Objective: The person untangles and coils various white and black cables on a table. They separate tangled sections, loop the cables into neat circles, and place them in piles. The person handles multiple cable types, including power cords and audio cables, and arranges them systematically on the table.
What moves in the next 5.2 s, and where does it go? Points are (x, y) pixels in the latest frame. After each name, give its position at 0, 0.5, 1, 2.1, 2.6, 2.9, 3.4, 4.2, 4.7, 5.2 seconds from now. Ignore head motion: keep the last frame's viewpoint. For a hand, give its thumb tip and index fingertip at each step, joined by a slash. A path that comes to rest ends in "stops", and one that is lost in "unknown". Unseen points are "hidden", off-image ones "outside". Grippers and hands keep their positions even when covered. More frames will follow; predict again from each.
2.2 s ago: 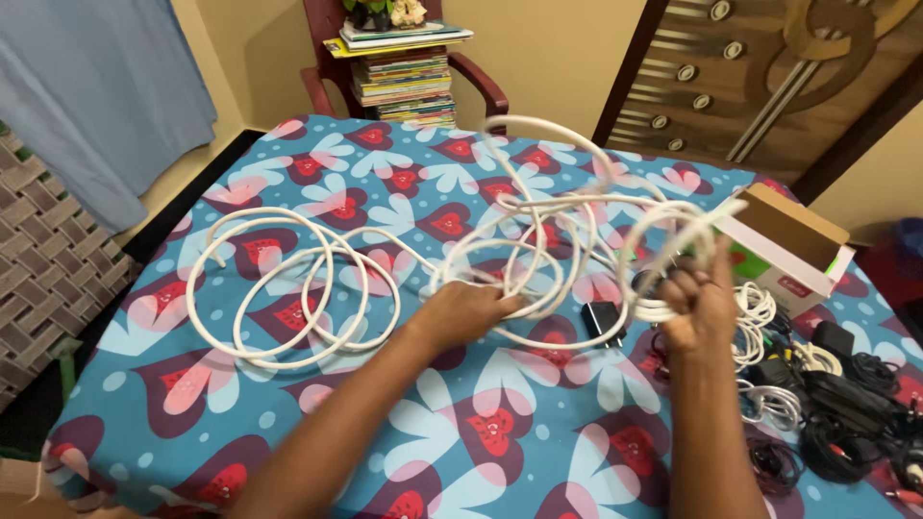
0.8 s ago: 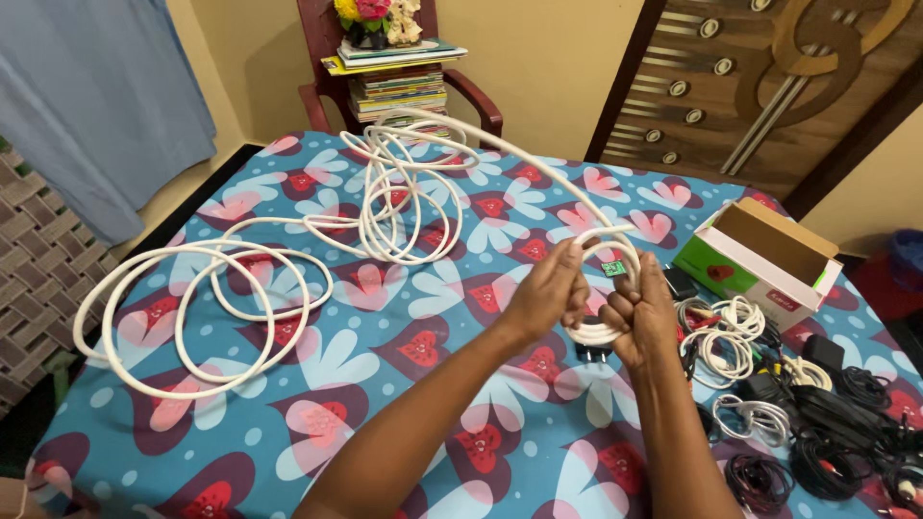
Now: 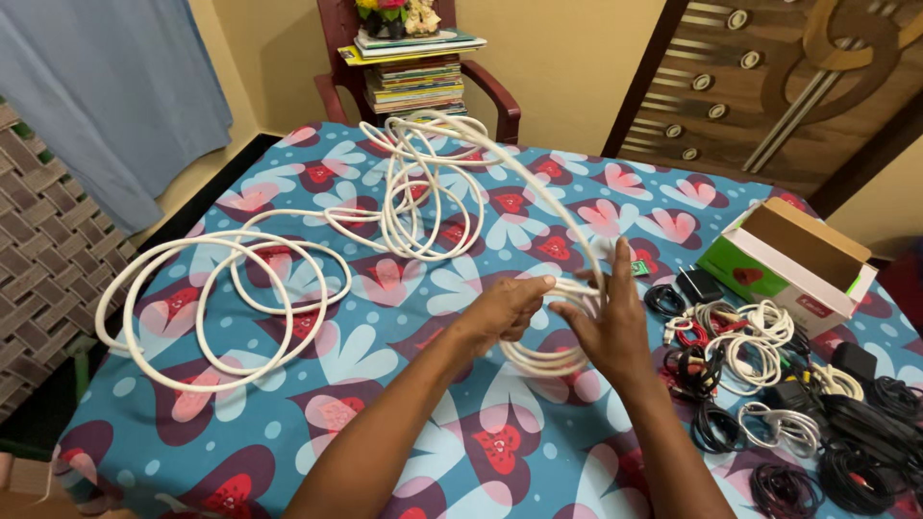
long thick white cable: (418, 238) (411, 245) (415, 246) (436, 238) (401, 237) (428, 243) (421, 255) (424, 258) (421, 265) (435, 275)
left hand: (548, 279)/(525, 306) (554, 317)/(545, 326) (560, 311)/(544, 292) (396, 246)/(394, 250) (522, 182)/(502, 139) (604, 328)/(563, 278) (599, 287)/(578, 291) (569, 291)/(558, 265) (572, 292)/(570, 288) (568, 349)/(512, 272)
right hand: (552, 304)/(613, 238) (550, 322)/(554, 295) (557, 306)/(563, 291) (725, 278)/(735, 278) (639, 289)/(647, 286) (650, 286)/(661, 275) (612, 277)/(623, 273) (628, 289)/(629, 291) (573, 308)/(583, 275) (647, 274)/(653, 271)

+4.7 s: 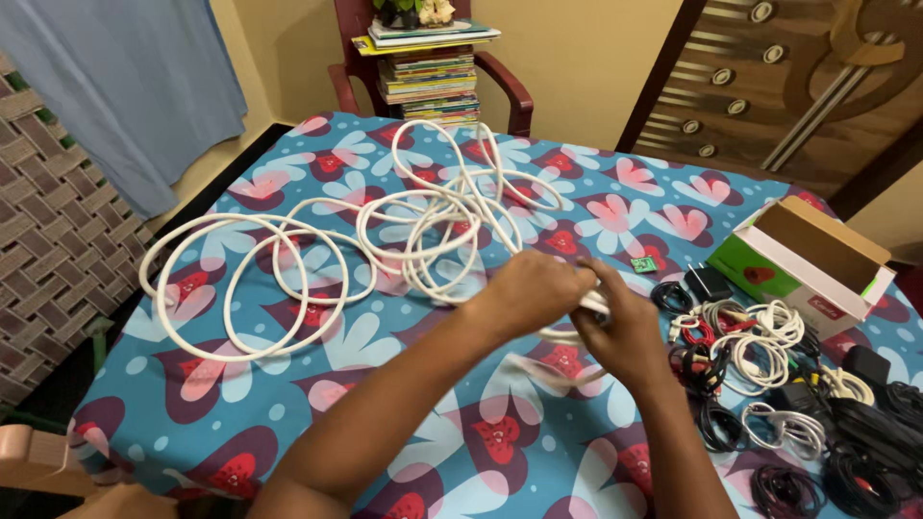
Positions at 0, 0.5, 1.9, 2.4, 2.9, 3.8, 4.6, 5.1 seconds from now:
long thick white cable: (425, 252) (439, 263) (445, 276) (465, 276) (453, 269) (464, 252) (473, 236) (478, 240)
left hand: (576, 283)/(574, 279) (569, 338)/(515, 261) (543, 261)/(556, 292) (461, 219)/(454, 222) (471, 234)/(469, 218) (460, 255)/(455, 243) (525, 253)/(513, 260) (287, 157)/(279, 150)
right hand: (576, 299)/(587, 266) (652, 267)/(659, 263) (548, 310)/(563, 297) (606, 280)/(624, 286) (678, 256)/(672, 272) (705, 262)/(700, 275) (830, 280)/(787, 282) (887, 307)/(843, 282)

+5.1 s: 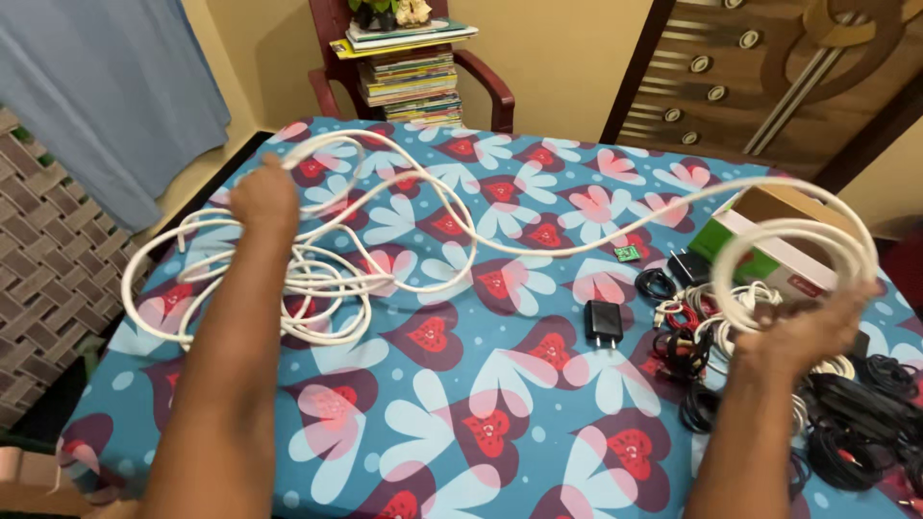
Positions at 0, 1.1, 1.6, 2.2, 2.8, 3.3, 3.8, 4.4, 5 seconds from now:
long thick white cable: (469, 238) (393, 256) (399, 260) (400, 254) (411, 266) (412, 276) (402, 285) (392, 287) (389, 281)
left hand: (276, 167)/(268, 161) (607, 300)/(583, 278) (609, 266)/(589, 265) (611, 301)/(586, 257) (592, 320)/(613, 258) (626, 306)/(606, 289) (560, 269)/(561, 266) (583, 314)/(567, 292) (577, 290)/(573, 272)
right hand: (878, 280)/(835, 258) (663, 258)/(664, 253) (642, 258)/(634, 250) (679, 262)/(681, 249) (727, 264)/(728, 264) (705, 260)/(701, 258) (609, 267)/(613, 260) (617, 270)/(615, 259) (630, 259)/(639, 263)

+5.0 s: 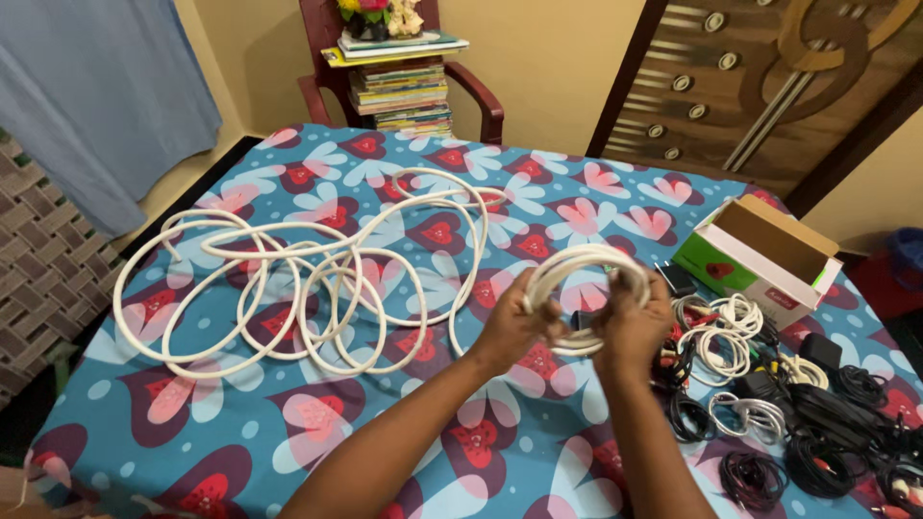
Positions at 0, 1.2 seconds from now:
left hand: (562, 301)/(558, 284) (553, 303)/(561, 257)
right hand: (613, 272)/(621, 276) (590, 281)/(570, 314)

